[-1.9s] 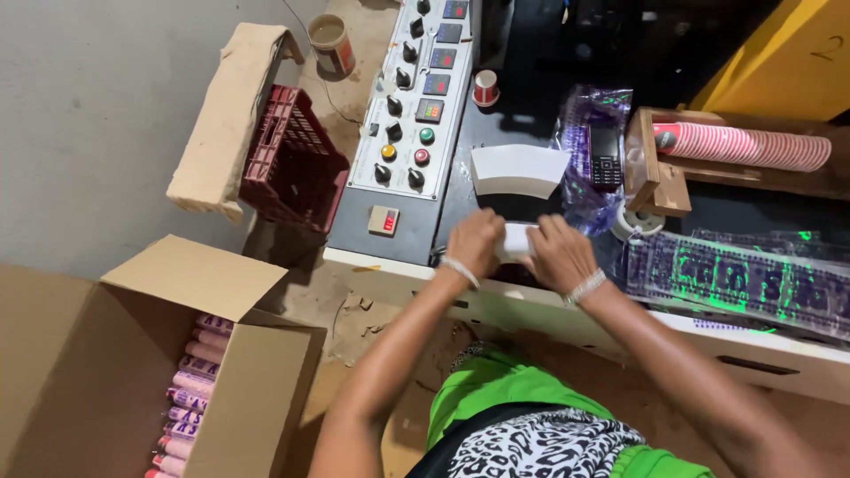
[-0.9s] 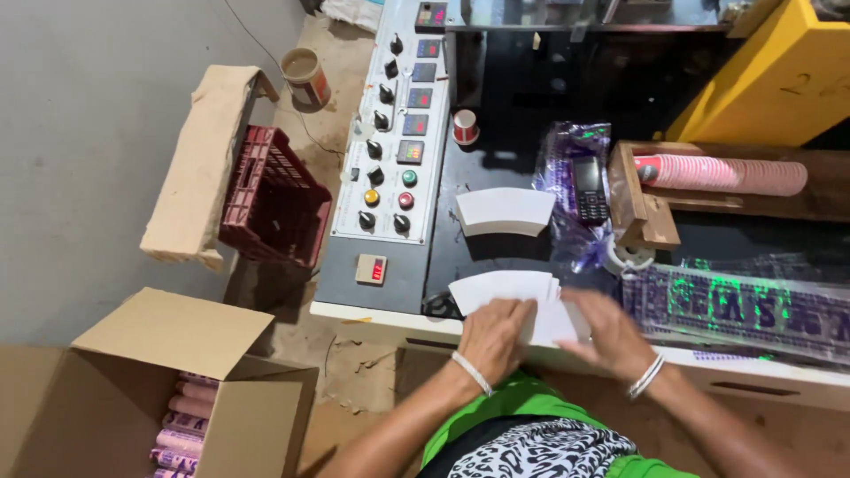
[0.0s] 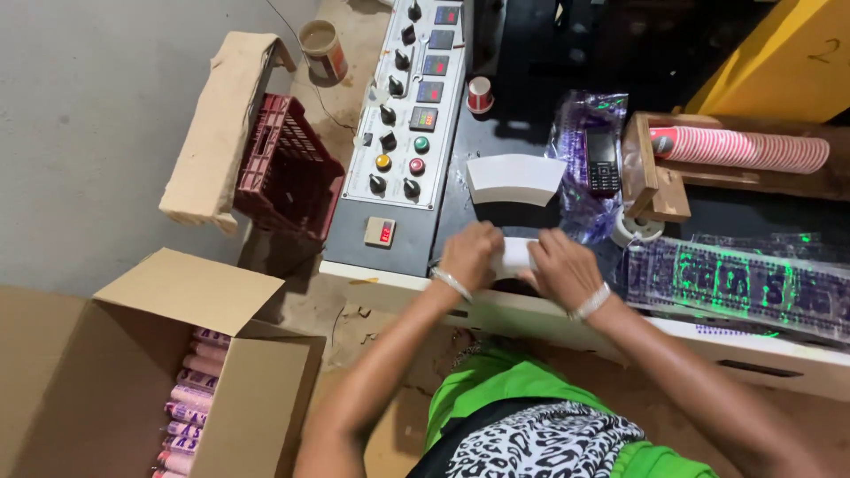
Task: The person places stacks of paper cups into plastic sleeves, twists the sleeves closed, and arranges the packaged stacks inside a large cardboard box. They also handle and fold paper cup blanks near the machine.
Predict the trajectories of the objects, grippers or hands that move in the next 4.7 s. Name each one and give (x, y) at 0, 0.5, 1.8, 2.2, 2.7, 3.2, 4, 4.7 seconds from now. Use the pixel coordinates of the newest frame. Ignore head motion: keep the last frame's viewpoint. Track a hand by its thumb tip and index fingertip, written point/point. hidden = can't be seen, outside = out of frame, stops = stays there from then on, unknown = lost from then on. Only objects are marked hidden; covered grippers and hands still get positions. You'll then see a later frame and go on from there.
thin bunch of white cup blanks: hidden (518, 165) (513, 249) hidden hidden hidden hidden hidden
thin bunch of white cup blanks: hidden hidden hidden (516, 171) (555, 214) (548, 311) (509, 252) hidden
left hand: (487, 267)/(492, 253) (492, 174)/(508, 150) (488, 268)/(496, 244) (497, 222)/(499, 168) (526, 228)/(537, 195) (529, 316)/(531, 306) (498, 264)/(499, 218) (510, 214)/(525, 185)
right hand: (527, 279)/(536, 257) (527, 185)/(532, 147) (527, 271)/(535, 243) (519, 216)/(533, 172) (557, 240)/(571, 190) (557, 328)/(560, 290) (515, 269)/(525, 227) (554, 234)/(564, 187)

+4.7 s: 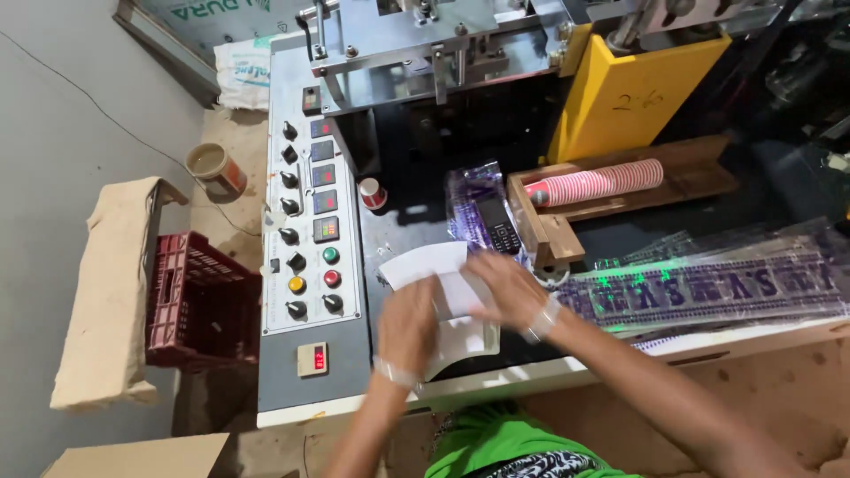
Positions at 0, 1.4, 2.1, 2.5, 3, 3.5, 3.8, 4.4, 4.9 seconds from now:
thick stack of white paper cup blanks: (458, 340) (458, 340) (458, 340) (458, 340) (458, 340) (449, 342) (450, 349) (453, 318) (454, 328)
thin bunch of white cup blanks: (457, 293) (437, 333) hidden hidden hidden hidden hidden hidden hidden
thin bunch of white cup blanks: hidden hidden (499, 368) (500, 381) (479, 369) hidden hidden hidden hidden
left hand: (426, 308)/(429, 279) (428, 352)/(412, 307) (469, 386)/(471, 352) (480, 397)/(480, 384) (459, 372)/(463, 366) (443, 370)/(430, 319) (438, 383)/(435, 325) (446, 347)/(430, 276) (440, 362)/(435, 287)
right hand: (473, 312)/(466, 268) (450, 339)/(442, 295) (510, 384)/(499, 336) (515, 397)/(504, 355) (495, 376)/(495, 365) (466, 353)/(445, 312) (475, 371)/(457, 322) (479, 350)/(460, 284) (496, 351)/(472, 301)

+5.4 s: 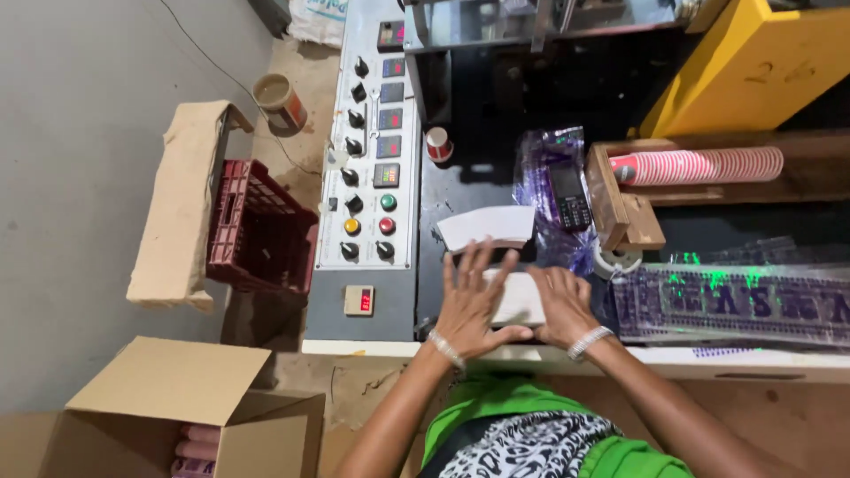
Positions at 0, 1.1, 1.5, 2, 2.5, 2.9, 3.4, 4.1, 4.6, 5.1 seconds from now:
thick stack of white paper cup blanks: (515, 297) (512, 298) (513, 296) (521, 302) (537, 326) (516, 304) (496, 220) (516, 261) (539, 205) (543, 282)
left hand: (531, 335)/(511, 255) (506, 331)/(485, 257) (514, 329)/(492, 241) (501, 327)/(488, 277) (525, 350)/(491, 316) (508, 331)/(462, 290) (489, 251)/(435, 232) (459, 339)/(448, 231) (498, 243)/(474, 191) (506, 322)/(523, 216)
right hand: (535, 331)/(529, 268) (537, 325)/(517, 255) (516, 333)/(524, 275) (554, 330)/(544, 279) (550, 352)/(557, 294) (521, 334)/(549, 269) (511, 271)/(535, 178) (562, 303)/(549, 202) (544, 226)/(593, 175) (552, 318)/(571, 255)

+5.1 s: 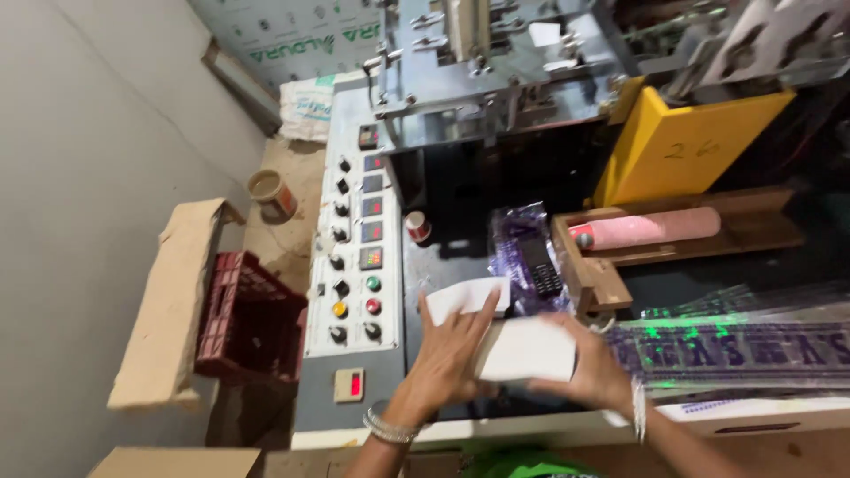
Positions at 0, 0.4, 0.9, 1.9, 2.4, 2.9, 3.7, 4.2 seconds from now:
thick stack of white paper cup blanks: (521, 351) (511, 371) (513, 368) outside hidden hidden outside outside
left hand: (490, 395)/(491, 291) (496, 414)/(485, 325) (504, 400)/(493, 321) outside outside outside outside outside
right hand: (533, 385)/(542, 321) (527, 402)/(525, 343) (537, 392)/(523, 338) outside unknown

